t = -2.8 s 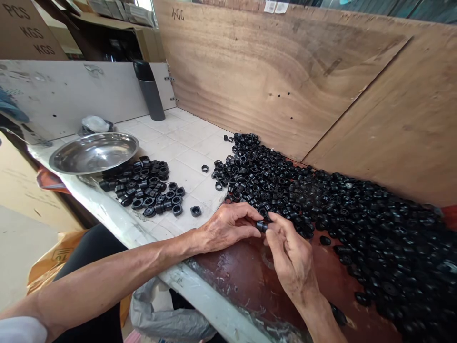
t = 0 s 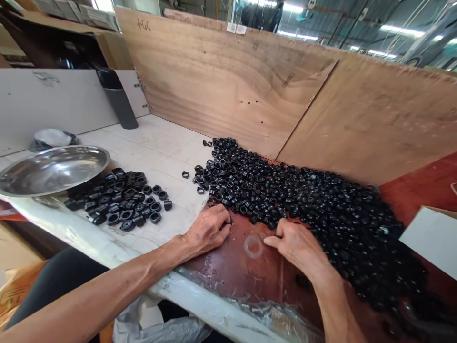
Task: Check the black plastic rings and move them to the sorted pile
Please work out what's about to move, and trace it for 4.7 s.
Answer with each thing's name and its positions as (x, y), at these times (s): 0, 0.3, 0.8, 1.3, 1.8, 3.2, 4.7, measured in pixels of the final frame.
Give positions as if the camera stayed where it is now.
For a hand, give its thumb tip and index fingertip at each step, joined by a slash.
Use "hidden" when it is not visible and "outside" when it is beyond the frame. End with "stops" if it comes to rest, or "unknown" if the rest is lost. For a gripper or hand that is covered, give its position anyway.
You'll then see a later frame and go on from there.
black plastic ring: hidden (227, 221) (230, 222) (239, 223) (241, 217) (241, 222) (242, 223)
left hand: (226, 223)/(229, 224) (226, 223)/(231, 220) (229, 227)/(235, 221) (243, 228)/(242, 218) (239, 221)/(243, 213) (242, 225)/(242, 218) (241, 228)/(241, 219)
right hand: (272, 239)/(281, 241) (274, 233)/(280, 227) (264, 224)/(267, 220) (256, 212)/(252, 216) (249, 218)/(250, 213) (245, 223)/(246, 216) (247, 220)/(249, 211)

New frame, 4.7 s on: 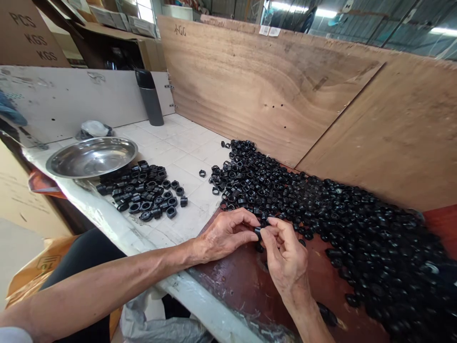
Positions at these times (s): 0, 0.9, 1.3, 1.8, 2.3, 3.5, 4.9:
left hand: (259, 237)/(259, 228) (259, 231)/(258, 225) (258, 230)/(257, 224) (259, 230)/(257, 224) (259, 232)/(258, 226) (194, 213)/(194, 218) (227, 239)/(239, 227)
right hand: (265, 230)/(267, 219) (269, 231)/(262, 232) (262, 235)/(259, 227) (262, 235)/(261, 238) (265, 231)/(261, 235) (265, 252)/(277, 259) (244, 242)/(240, 237)

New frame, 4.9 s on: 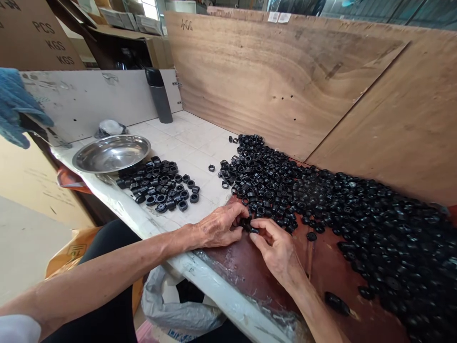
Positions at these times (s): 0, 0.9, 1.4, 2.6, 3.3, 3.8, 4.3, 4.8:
black plastic ring: (248, 226) (253, 226) (262, 223) stops
left hand: (238, 230)/(249, 219) (247, 234)/(253, 225) (262, 231)/(263, 223) (259, 231)/(263, 223) (261, 231)/(264, 222) (258, 225)/(261, 218) stops
right hand: (254, 233)/(250, 228) (256, 229)/(257, 225) (267, 228)/(263, 225) (264, 226)/(261, 228) (268, 228)/(265, 219) (263, 229)/(263, 240) (264, 230)/(263, 234) (265, 227)/(263, 235)

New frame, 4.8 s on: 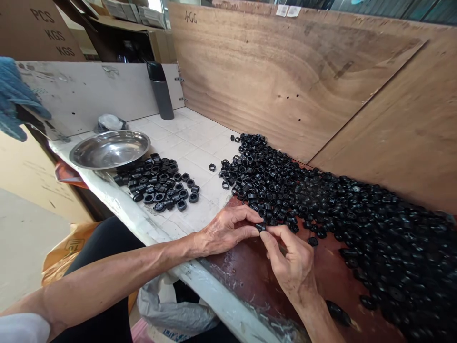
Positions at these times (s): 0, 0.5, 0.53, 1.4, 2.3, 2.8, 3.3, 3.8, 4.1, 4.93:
black plastic ring: (261, 228) (262, 228) (262, 228) (253, 237) (203, 177) stops
left hand: (260, 231)/(264, 225) (262, 232)/(264, 226) (263, 232)/(264, 225) (249, 241)/(257, 237) (255, 236)/(254, 234) (254, 239)/(257, 225) (261, 234)/(267, 225) stops
right hand: (266, 232)/(264, 240) (265, 233)/(262, 233) (265, 233)/(263, 234) (262, 229)/(261, 236) (266, 240)/(263, 237) (262, 231)/(263, 236) (267, 232)/(268, 225) (265, 230)/(265, 228) (266, 233)/(264, 227) (265, 232)/(265, 239)

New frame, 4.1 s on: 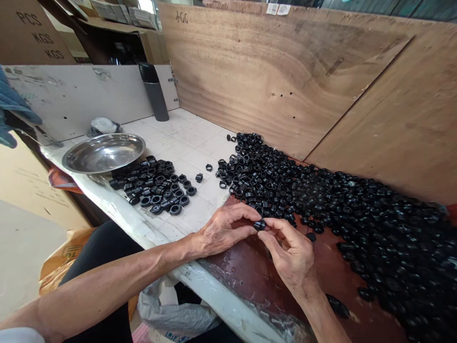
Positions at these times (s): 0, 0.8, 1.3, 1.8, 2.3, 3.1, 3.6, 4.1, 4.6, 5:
right hand: (263, 230)/(262, 225) (263, 229)/(263, 236) (265, 228)/(262, 227) (267, 231)/(258, 226) (267, 227)/(266, 215) (267, 230)/(263, 224) (267, 229)/(260, 228) (262, 230)/(266, 243) (264, 229)/(263, 235) (264, 229)/(263, 223)

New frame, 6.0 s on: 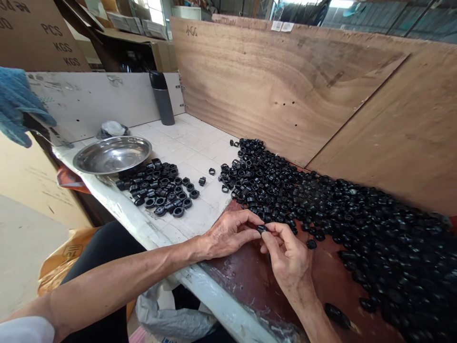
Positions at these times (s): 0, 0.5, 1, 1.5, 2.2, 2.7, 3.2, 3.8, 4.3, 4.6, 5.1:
black plastic ring: (262, 230) (222, 228) hidden hidden hidden hidden hidden hidden hidden hidden hidden
black plastic ring: hidden hidden (256, 224) (257, 230) (264, 227) stops
left hand: (261, 234)/(263, 227) (220, 230)/(229, 230) (253, 226)/(256, 224) (258, 228)/(259, 226) (265, 233)/(265, 222) (265, 239)/(266, 227) (264, 240)/(267, 229) (264, 234)/(266, 226) stops
right hand: (264, 231)/(263, 231) (274, 231)/(276, 240) (275, 246)/(275, 249) (263, 236)/(263, 229) (269, 234)/(268, 228) (271, 233)/(268, 226) (271, 229)/(268, 245) (270, 232)/(266, 231) (267, 234)/(264, 231) (269, 231)/(265, 236) (268, 234)/(267, 229)

